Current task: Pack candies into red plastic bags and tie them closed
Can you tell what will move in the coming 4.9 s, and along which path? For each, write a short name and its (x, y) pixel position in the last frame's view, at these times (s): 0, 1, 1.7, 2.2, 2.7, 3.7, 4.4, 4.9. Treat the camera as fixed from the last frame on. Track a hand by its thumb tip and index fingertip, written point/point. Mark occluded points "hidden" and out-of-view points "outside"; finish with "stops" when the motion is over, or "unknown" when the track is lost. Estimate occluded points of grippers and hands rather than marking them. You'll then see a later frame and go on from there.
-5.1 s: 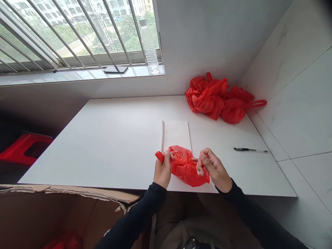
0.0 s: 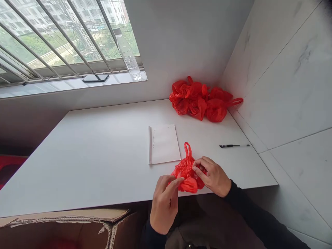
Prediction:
red plastic bag of candies: (188, 175) (183, 178) (178, 181) (181, 182) (186, 182) (182, 177) (178, 186) (175, 190)
left hand: (174, 188)/(183, 180) (161, 176)/(162, 173) (155, 182)/(157, 180) (165, 183)/(160, 178) (173, 180)/(168, 180) (185, 177)/(181, 170) (148, 194)/(154, 197) (145, 194)/(154, 192)
right hand: (198, 167)/(196, 169) (204, 162)/(203, 164) (190, 182)/(185, 180) (195, 182)/(195, 183) (194, 186)/(186, 175) (186, 174)/(184, 178) (184, 180)/(179, 180) (178, 176)/(176, 176)

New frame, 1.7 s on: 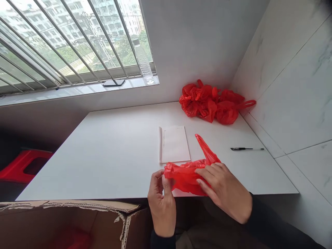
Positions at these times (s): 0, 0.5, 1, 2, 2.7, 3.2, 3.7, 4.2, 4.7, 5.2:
red plastic bag of candies: (189, 177) (192, 179) (197, 180) (192, 174) (189, 182) (186, 186) (189, 184) (190, 182) (193, 181) (196, 181)
left hand: (168, 176)/(169, 175) (177, 177)/(172, 173) (184, 176)/(179, 176) (196, 173)/(192, 167) (162, 184)/(168, 188) (160, 184)/(167, 184) (168, 185)/(163, 169) (169, 183)/(164, 168) (177, 186)/(171, 172) (183, 191)/(175, 176)
right hand: (201, 179)/(196, 177) (205, 180)/(205, 182) (204, 185)/(196, 174) (196, 173)/(194, 177) (194, 179)/(189, 178) (188, 175)/(186, 174) (203, 182)/(193, 170) (203, 174)/(200, 168) (206, 172)/(204, 165) (209, 174)/(203, 162)

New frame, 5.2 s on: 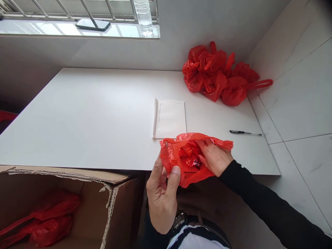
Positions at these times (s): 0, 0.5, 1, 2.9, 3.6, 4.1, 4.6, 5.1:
red plastic bag of candies: (189, 159) (189, 161) (188, 161) (212, 188) (188, 184) (189, 175) (185, 171) (179, 165)
left hand: (176, 169)/(169, 153) (176, 168)/(171, 154) (173, 168)/(164, 150) (209, 170)/(206, 172) (205, 156)/(216, 179) (197, 172)/(204, 163) (178, 163)/(187, 139) (157, 164)/(150, 150)
right hand: (201, 153)/(197, 141) (197, 165)/(195, 161) (198, 156)/(189, 145) (221, 167)/(214, 162) unknown

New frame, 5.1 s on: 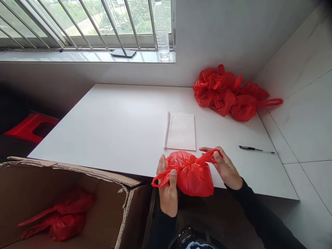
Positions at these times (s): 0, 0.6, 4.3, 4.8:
red plastic bag of candies: (191, 174) (185, 170) hidden hidden
left hand: (171, 170)/(164, 158) (179, 164)/(170, 151) unknown
right hand: (214, 154)/(209, 157) (191, 164)/(186, 152) unknown

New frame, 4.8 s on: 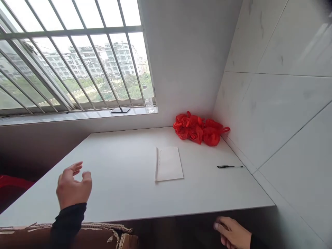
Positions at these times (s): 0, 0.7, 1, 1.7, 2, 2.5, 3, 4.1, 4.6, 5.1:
red plastic bag of candies: (181, 125) (178, 128) (167, 136) (179, 179) (177, 184) (181, 184) (176, 177) (176, 180) (176, 191) (172, 192)
left hand: (86, 171)/(83, 161) (156, 172)/(154, 167) (154, 173)/(153, 169) (173, 174)/(174, 176) (164, 177)/(165, 182) (178, 189)/(181, 185) (171, 185)/(167, 172) (163, 184)/(161, 190) (158, 190)/(161, 189) (155, 187)/(150, 178)
right hand: (210, 221)/(215, 233) (174, 123)/(175, 123) (176, 132)/(174, 134) (185, 181)/(182, 177) (191, 172)/(191, 176) (186, 184)/(186, 181) (190, 179)/(188, 172) (184, 209)/(187, 197) (182, 184)/(179, 179) (178, 189)/(176, 190)

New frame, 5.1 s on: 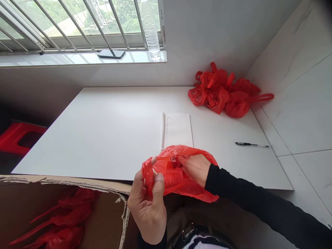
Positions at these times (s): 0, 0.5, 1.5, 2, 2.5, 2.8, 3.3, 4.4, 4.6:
red plastic bag of candies: (179, 173) (178, 169) (181, 170) (182, 173) (185, 174) (189, 172) (188, 168) (195, 183) (202, 186)
left hand: (159, 175)/(152, 161) (159, 172)/(152, 159) (163, 173)/(156, 159) (164, 174)/(155, 160) (167, 174)/(162, 161) (169, 175)/(166, 162) (163, 179)/(166, 166) (240, 201)/(237, 179) unknown
right hand: (185, 165)/(182, 164) (177, 160)/(176, 156) (186, 157)/(186, 158) (187, 175)/(183, 175) (193, 172)/(190, 171) (202, 162)/(197, 162) (203, 159)/(201, 154) (222, 178)/(203, 173) (212, 195)/(195, 173)

